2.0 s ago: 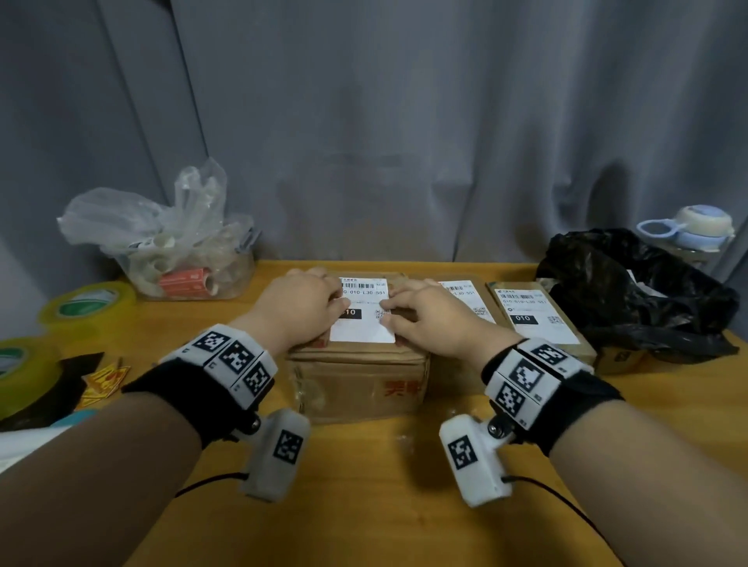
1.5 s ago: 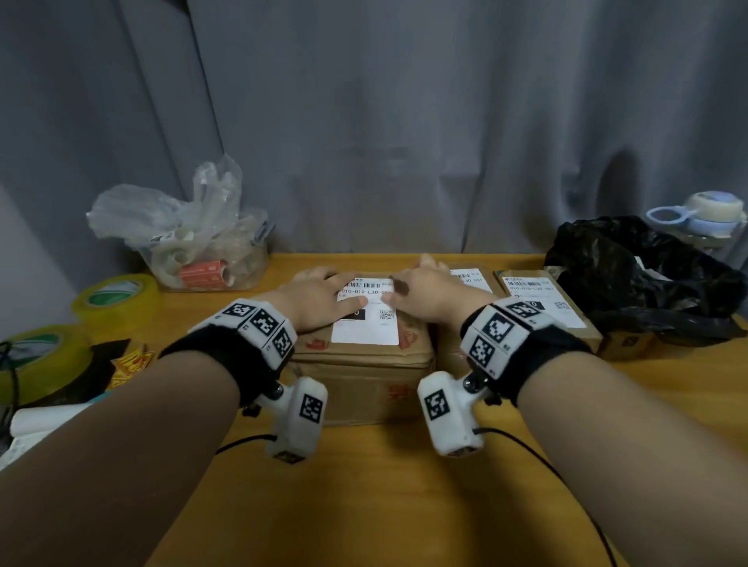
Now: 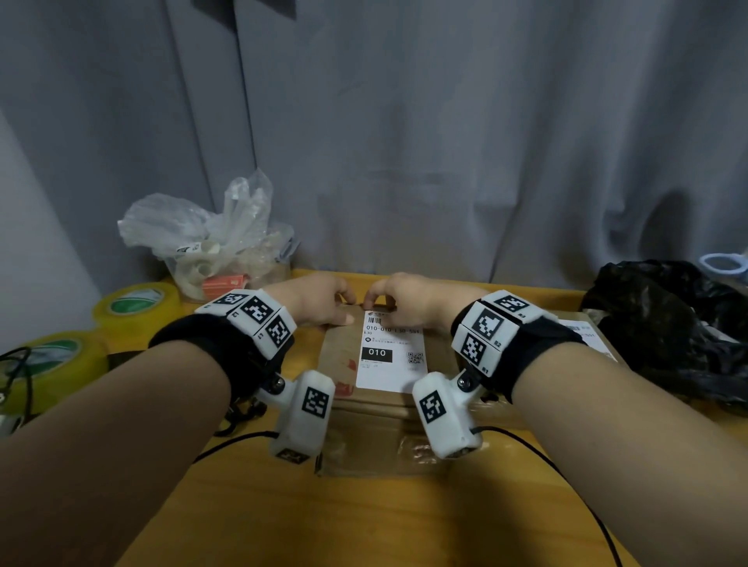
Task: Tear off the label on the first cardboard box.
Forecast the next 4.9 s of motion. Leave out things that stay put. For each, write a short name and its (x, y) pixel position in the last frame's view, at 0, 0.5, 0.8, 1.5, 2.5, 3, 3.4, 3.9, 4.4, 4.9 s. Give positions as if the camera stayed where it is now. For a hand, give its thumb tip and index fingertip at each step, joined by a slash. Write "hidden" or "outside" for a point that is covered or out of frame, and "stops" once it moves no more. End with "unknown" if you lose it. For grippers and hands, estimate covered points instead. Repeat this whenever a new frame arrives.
large cardboard box with red print: (380, 397) (381, 396) (391, 390) (401, 389) (394, 390) stops
white shipping label: (389, 353) (389, 353) (389, 353) (389, 353) (428, 354) (440, 358) (447, 364) (441, 355) (444, 350) (420, 350)
left hand: (354, 322)/(354, 302) (376, 354)/(364, 300) (426, 359)/(393, 329) (428, 381)/(429, 325) (431, 372)/(424, 355) (438, 364)/(427, 356) (439, 358)/(434, 354) (434, 353)/(430, 351) (430, 345)/(422, 345) (401, 341)/(394, 344)
right hand: (381, 321)/(364, 309) (402, 322)/(411, 307) (431, 330)/(429, 318) (438, 357)/(435, 361) (438, 349)/(430, 348) (450, 353)/(441, 341) (447, 354)/(439, 340) (447, 355)/(440, 338) (447, 359)/(440, 339) (447, 350)/(442, 339)

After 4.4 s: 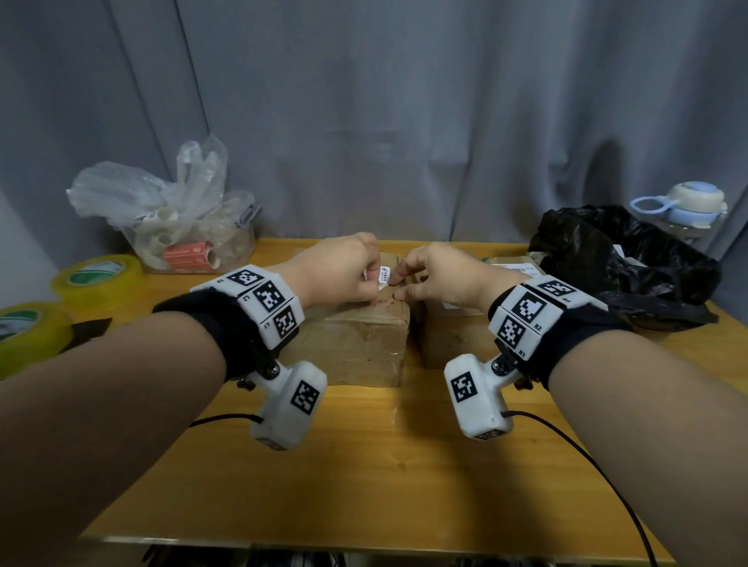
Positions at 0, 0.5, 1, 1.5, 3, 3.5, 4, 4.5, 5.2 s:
large cardboard box with red print: (347, 326) (345, 325) (338, 325) (337, 319) (352, 302) (350, 300) (352, 302) (350, 326) (352, 320)
white shipping label: (381, 278) (362, 283) (347, 279) (328, 278) (338, 255) (340, 252) (350, 256) (351, 277) (355, 269)
left hand: (377, 284)/(369, 284) (351, 283)/(346, 288) (334, 280)/(326, 294) (353, 265)/(349, 269) (366, 225)/(365, 225) (357, 228)/(371, 212) (337, 259)/(337, 239) (339, 275)/(346, 256) (332, 273)/(326, 259)
right hand: (393, 296)/(388, 280) (394, 289)/(390, 280) (366, 304)/(377, 277) (373, 301)/(361, 267) (400, 276)/(391, 266) (390, 260)/(385, 257) (376, 238)/(381, 220) (369, 249)/(371, 235) (364, 240)/(372, 241)

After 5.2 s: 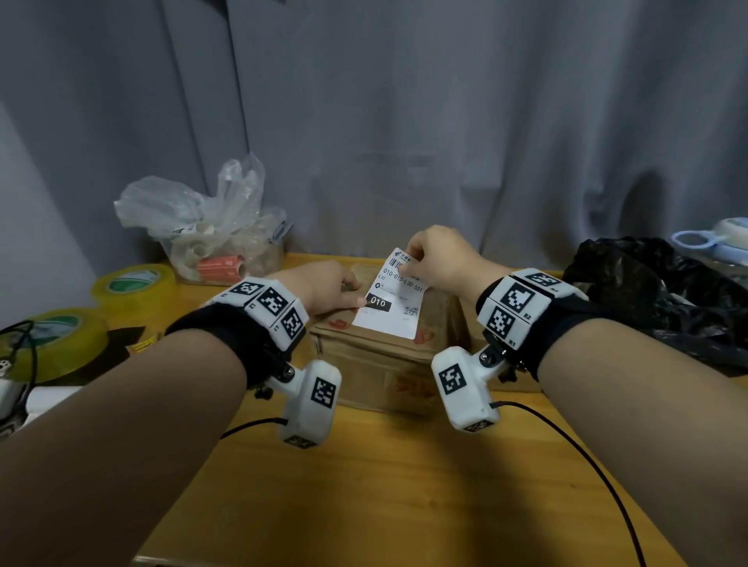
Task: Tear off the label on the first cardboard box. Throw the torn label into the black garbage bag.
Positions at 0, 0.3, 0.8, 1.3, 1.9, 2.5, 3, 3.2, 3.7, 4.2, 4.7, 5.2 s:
large cardboard box with red print: (383, 345) (383, 344) (392, 339) (392, 339) (392, 339) (395, 334) (393, 334) (399, 336) (394, 333) (395, 339) (395, 339) (390, 336)
white shipping label: (394, 296) (396, 295) (403, 287) (405, 287) (406, 284) (442, 224) (504, 349) (509, 455) (533, 475) stops
left hand: (366, 296)/(359, 281) (365, 299)/(359, 284) (366, 295)/(360, 284) (378, 324)/(375, 285) (391, 321)/(378, 278) (396, 330)/(381, 286) (394, 307)/(380, 288) (405, 318)/(395, 294) (398, 315)/(393, 305) (404, 306)/(404, 299) (394, 308)/(386, 288) (374, 299)/(357, 273)
right hand: (400, 265)/(407, 266) (405, 266)/(417, 266) (407, 252)/(417, 252) (425, 250)/(430, 249) (422, 251)/(428, 221) (450, 208)/(464, 177) (488, 303)/(497, 286) (491, 407)/(495, 382) (486, 317)/(485, 323) (416, 321)/(418, 298) (391, 326)/(416, 292) (381, 299)/(414, 277)

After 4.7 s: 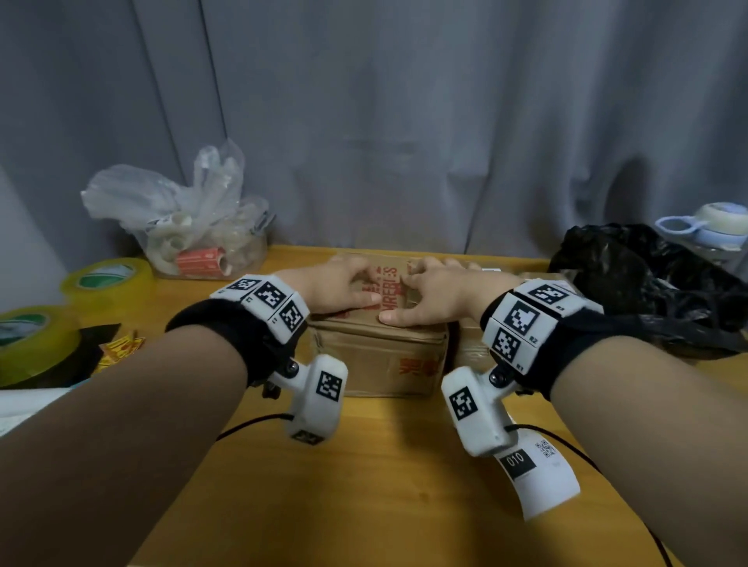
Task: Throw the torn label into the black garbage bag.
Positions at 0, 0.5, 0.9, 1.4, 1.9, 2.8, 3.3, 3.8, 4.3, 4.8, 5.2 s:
large cardboard box with red print: (383, 330) (378, 327) (379, 330) (376, 330) (379, 326) (355, 299) (345, 275) stops
white shipping label: (532, 468) (532, 468) (532, 468) (532, 468) (532, 468) (532, 468) (532, 468) (531, 469) (589, 308) (667, 222) (684, 220)
left hand: (381, 298)/(373, 278) (360, 289)/(343, 263) (349, 279)/(338, 262) (347, 280)/(336, 262) (345, 283)/(338, 267) (366, 305)/(364, 295) (461, 315)/(452, 307) (492, 373)/(489, 369) (555, 309)/(548, 270) (579, 235)/(574, 234) (555, 230)/(549, 231)
right hand: (379, 316)/(404, 281) (368, 289)/(402, 266) (358, 295)/(346, 285) (352, 289)/(352, 276) (403, 313)/(398, 286) (400, 310)/(395, 275) (489, 322)/(499, 322) (510, 442)/(509, 415) (564, 283)/(558, 254) (668, 224)/(675, 192) (684, 202)/(687, 203)

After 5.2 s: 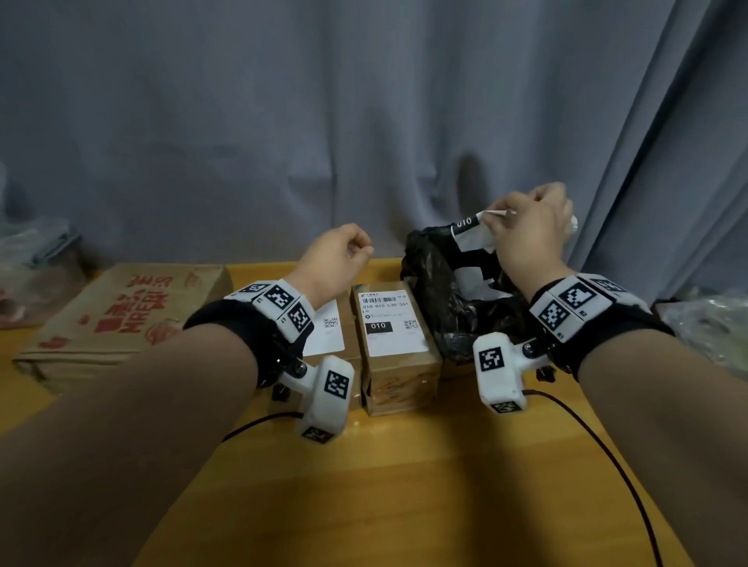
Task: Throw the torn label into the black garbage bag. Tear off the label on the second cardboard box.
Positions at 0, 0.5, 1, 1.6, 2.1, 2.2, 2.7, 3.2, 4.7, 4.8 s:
white shipping label: (473, 231) (465, 289) (467, 295) (471, 304) stops
small plain cardboard box: (337, 345) (337, 345) (337, 345) (322, 353) (313, 363) (312, 363) (309, 361) (308, 359) stops
white shipping label: (325, 329) (325, 329) (325, 329) (325, 329) (325, 329) (325, 329) (325, 329) (325, 329) (304, 325) (302, 326)
left hand: (369, 244)/(368, 244) (346, 268)/(346, 268) (299, 267)/(298, 262) (293, 341)/(287, 310) (295, 372)/(296, 325) (293, 370)/(296, 325) (288, 363)/(298, 322) (296, 373)/(299, 324) (295, 356)/(295, 326) (295, 357)/(296, 325)
right hand: (489, 208)/(495, 207) (463, 274)/(474, 295) (410, 241)/(403, 246) (328, 339)/(338, 349) (323, 358)/(313, 338) (323, 355)/(314, 339) (318, 355)/(315, 336) (321, 355)/(321, 339) (318, 354)/(320, 353) (314, 357)/(314, 353)

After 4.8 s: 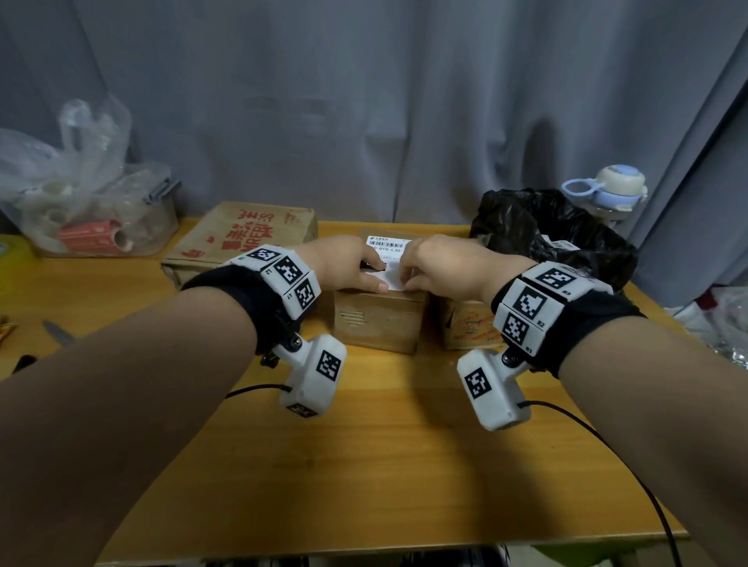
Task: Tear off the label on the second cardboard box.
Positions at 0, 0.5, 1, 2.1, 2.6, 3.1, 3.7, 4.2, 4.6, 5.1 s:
left hand: (390, 283)/(384, 261) (386, 285)/(383, 263) (386, 284)/(383, 262) (353, 264)/(368, 271) (339, 267)/(359, 276) (345, 261)/(365, 250) (368, 278)/(359, 245) (365, 282)/(357, 249) (366, 281)/(356, 250) (370, 271)/(358, 253)
right hand: (406, 285)/(403, 284) (405, 273)/(411, 276) (402, 284)/(402, 280) (397, 286)/(386, 280) (400, 279)/(403, 285) (395, 274)/(402, 276) (398, 257)/(401, 261) (389, 239)/(390, 241) (397, 240)/(400, 244) (410, 250)/(383, 245)

